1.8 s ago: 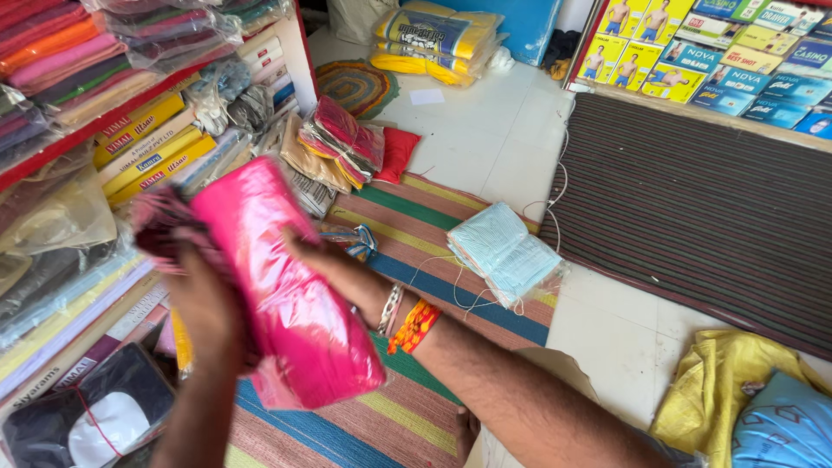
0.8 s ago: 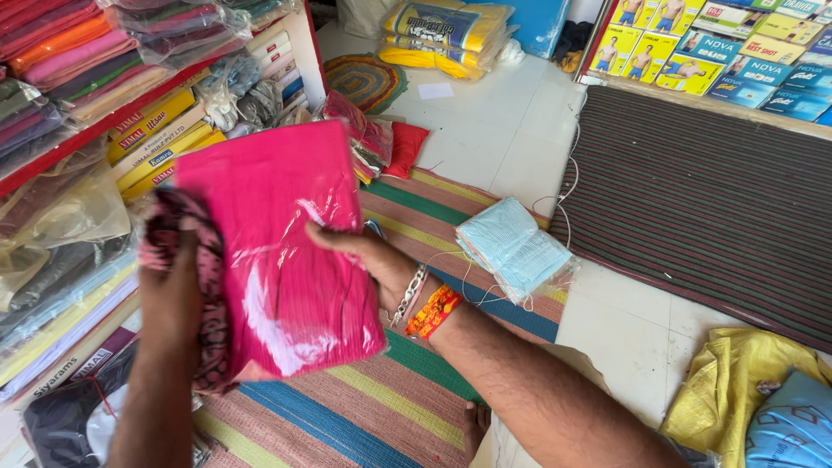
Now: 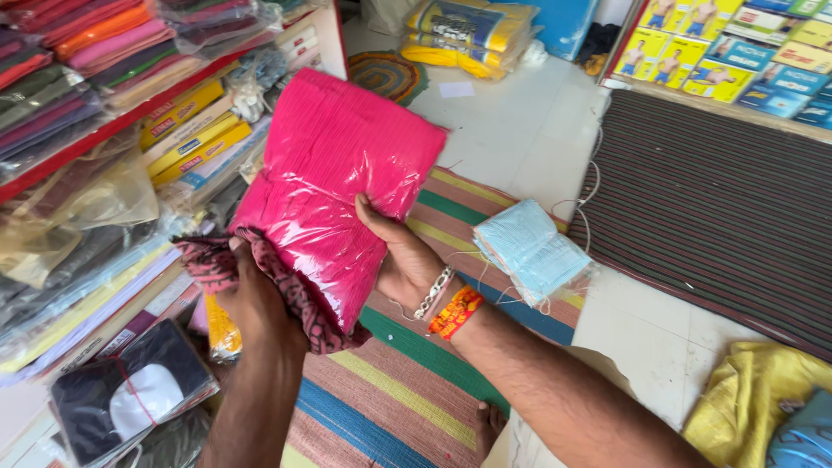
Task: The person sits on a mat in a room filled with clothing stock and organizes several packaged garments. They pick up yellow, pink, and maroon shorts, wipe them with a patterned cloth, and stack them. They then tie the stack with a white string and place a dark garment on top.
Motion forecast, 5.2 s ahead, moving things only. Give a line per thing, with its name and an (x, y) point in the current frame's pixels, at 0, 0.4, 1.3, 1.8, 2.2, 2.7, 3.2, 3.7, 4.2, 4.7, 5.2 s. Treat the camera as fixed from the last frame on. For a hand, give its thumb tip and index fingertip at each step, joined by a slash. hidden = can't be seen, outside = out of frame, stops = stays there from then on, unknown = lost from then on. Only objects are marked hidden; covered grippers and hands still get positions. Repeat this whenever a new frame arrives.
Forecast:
magenta packaged shorts: (338, 195) (364, 197) (362, 241) (392, 234) (374, 294) (323, 299) (273, 304) (224, 309) stops
pink and black patterned cloth: (279, 289) (165, 261) (331, 246) (184, 292) (113, 321) (53, 329) (140, 310) (304, 284) (412, 275) (452, 214) (452, 214)
white string: hidden hidden hidden hidden hidden hidden (361, 317) (454, 277) (477, 239) (457, 267) (441, 285)
left hand: (236, 241)/(243, 233) (98, 233)/(136, 208) (327, 256)/(282, 210) (105, 256)/(143, 235) (20, 287)/(59, 257) outside (65, 278)/(100, 253) (297, 252)/(296, 242) (407, 250)/(391, 248) (429, 324)/(428, 308) (424, 357)/(425, 325)
right hand: (365, 198)/(342, 192) (387, 191)/(366, 188) (369, 223)/(344, 223) (377, 220)/(371, 224) (327, 285)/(339, 288) (206, 265)/(224, 255) (353, 201)/(337, 214) (459, 177)/(438, 187) (481, 230)/(473, 228) (478, 230)/(475, 231) (449, 239)/(442, 232)

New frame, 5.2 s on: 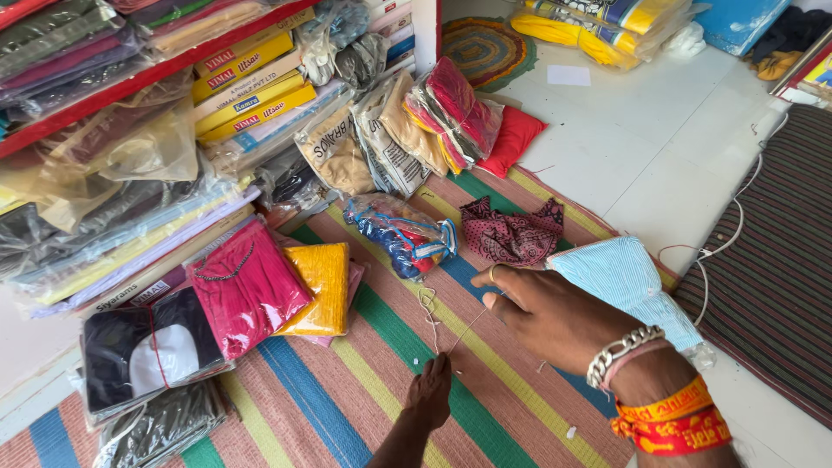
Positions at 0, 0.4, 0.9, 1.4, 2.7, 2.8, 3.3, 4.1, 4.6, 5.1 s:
magenta packaged shorts: (247, 286) (247, 286) (247, 286) (247, 286) (247, 286) (247, 286) (247, 286) (247, 286) (243, 282) (249, 268)
white string: (468, 328) (457, 308) (442, 279) (413, 235) (366, 256) (384, 238) (446, 293) (395, 344) stops
left hand: (434, 392)/(444, 355) (434, 334)/(432, 293) (346, 425)/(385, 327) (156, 323)/(209, 228) (48, 310)/(48, 315) (60, 298)/(64, 295) (250, 296)/(252, 294) (232, 363)/(226, 346) (229, 325)/(243, 334) (224, 293)/(231, 293)
right hand: (483, 300)/(477, 281) (471, 312)/(475, 285) (418, 298)/(428, 313) (407, 345)/(400, 318) (540, 277)/(560, 280) (573, 258)/(607, 258) (578, 271)/(621, 236) (372, 342)/(385, 293) (382, 346)/(402, 292) (366, 338)/(369, 280)

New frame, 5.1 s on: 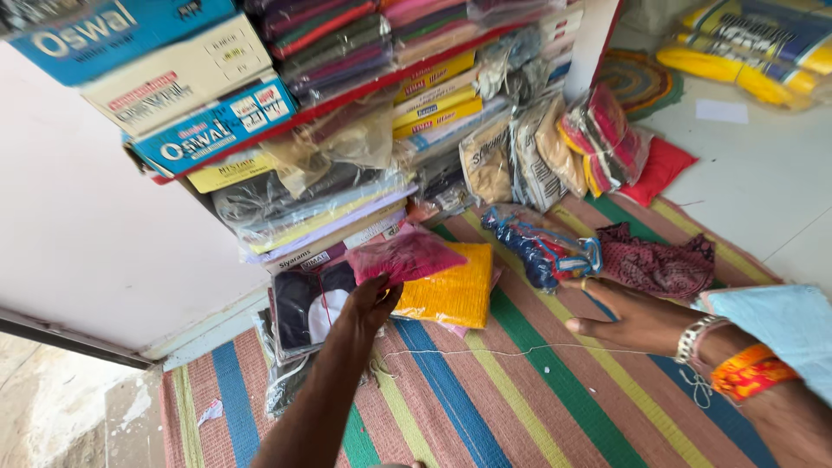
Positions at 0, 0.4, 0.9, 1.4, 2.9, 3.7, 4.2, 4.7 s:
magenta packaged shorts: (406, 256) (528, 261) (625, 306) (551, 340) (538, 370) stops
yellow packaged shorts: (449, 286) (449, 286) (449, 286) (449, 286) (493, 251) (691, 258) (644, 273) (755, 254)
left hand: (385, 274)/(389, 275) (436, 266)/(441, 257) (557, 339)/(515, 283) (508, 376)/(463, 331) (516, 275)/(497, 254) (498, 244)/(527, 251) (622, 254)/(551, 189) (701, 286)/(680, 258)
right hand: (572, 328)/(559, 280) (601, 253)/(563, 270) (634, 288)/(625, 249) (681, 257)/(673, 256) (621, 240)/(602, 240) (764, 247)/(733, 214) (722, 266)/(693, 238) (794, 239)/(730, 213)

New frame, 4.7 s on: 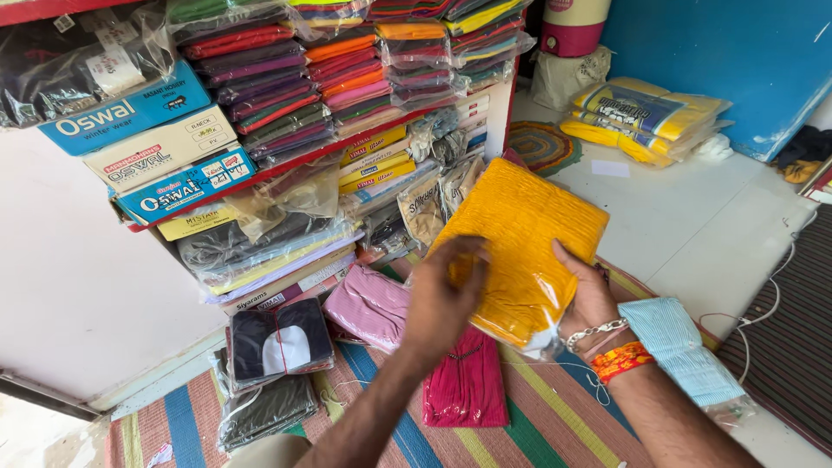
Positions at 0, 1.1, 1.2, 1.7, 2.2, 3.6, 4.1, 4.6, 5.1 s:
yellow packaged shorts: (520, 251) (470, 363) (473, 361) (472, 364) (468, 363) (450, 404) stops
light pink packaged shorts: (368, 307) (368, 307) (368, 307) (368, 307) (368, 307) (380, 273) (463, 358) (464, 293) (452, 292)
left hand: (482, 265)/(482, 255) (431, 391)/(406, 368) (432, 395)/(406, 376) (438, 401)/(431, 381) (423, 366)/(404, 365) (386, 246)/(389, 231) (451, 286)/(466, 258) (418, 265)/(396, 233) (429, 252)/(415, 228)
right hand: (556, 246)/(535, 235) (497, 382)/(523, 362) (496, 391)/(524, 373) (489, 410)/(515, 382) (474, 395)/(490, 355) (444, 280)/(472, 232) (454, 309)/(456, 281) (501, 260)/(499, 237) (491, 262)/(488, 240)

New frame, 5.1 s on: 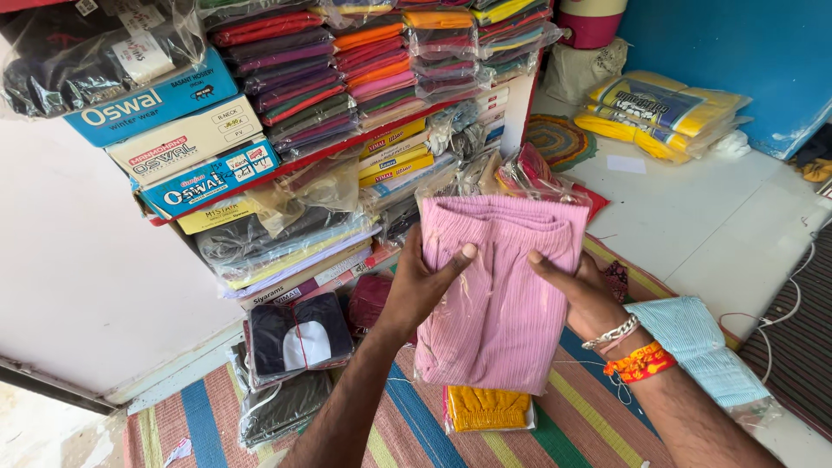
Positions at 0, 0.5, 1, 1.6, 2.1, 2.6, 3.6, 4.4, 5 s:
yellow packaged shorts: (490, 407) (490, 407) (490, 407) (490, 407) (490, 407) (490, 407) (480, 367) (435, 300) (484, 350)
light pink packaged shorts: (497, 292) (497, 309) (493, 319) (496, 309) (505, 314) (553, 331) (547, 349) (539, 377) (489, 444)
left hand: (468, 250)/(449, 223) (445, 240)/(409, 201) (446, 254)/(422, 221) (447, 245)/(442, 238) (474, 288)/(455, 267) (472, 332)/(444, 296) (473, 396)/(448, 386) (419, 329)/(411, 310) (466, 382)/(451, 365)
right hand: (534, 260)/(526, 237) (531, 271)/(524, 260) (522, 285)/(511, 269) (518, 282)/(520, 259) (531, 265)/(531, 256) (539, 285)/(555, 256) (565, 307)/(579, 298) (559, 332)/(563, 317) (519, 335)/(516, 333)

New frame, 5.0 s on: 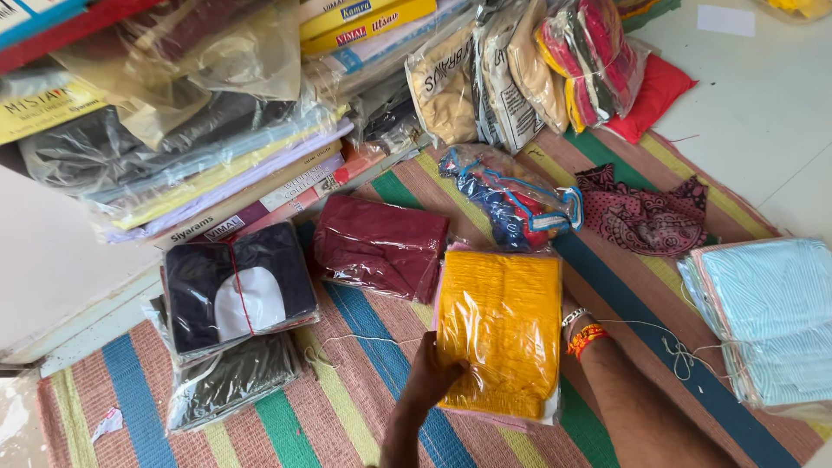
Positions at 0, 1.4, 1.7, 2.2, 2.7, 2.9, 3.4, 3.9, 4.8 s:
yellow packaged shorts: (499, 334) (549, 272) (514, 315) (518, 318) (502, 327) stops
maroon packaged shorts: (381, 247) (381, 247) (381, 247) (381, 247) (381, 247) (381, 247) (381, 247) (380, 247) (478, 277)
left hand: (469, 361)/(448, 332) (479, 286)/(475, 257) (488, 289)/(509, 262) (484, 327)/(432, 302) (480, 359)/(436, 327) (491, 351)/(455, 308) (488, 347)/(460, 310) (429, 279)/(411, 296) (379, 228)/(416, 236)
right hand: (538, 277)/(532, 271) (666, 231)/(616, 233) (549, 280)/(543, 240) (552, 324)/(541, 305) (529, 329)/(550, 304) (514, 325)/(531, 286) (489, 335)/(496, 294) (482, 335)/(487, 293) (497, 260)/(507, 212)

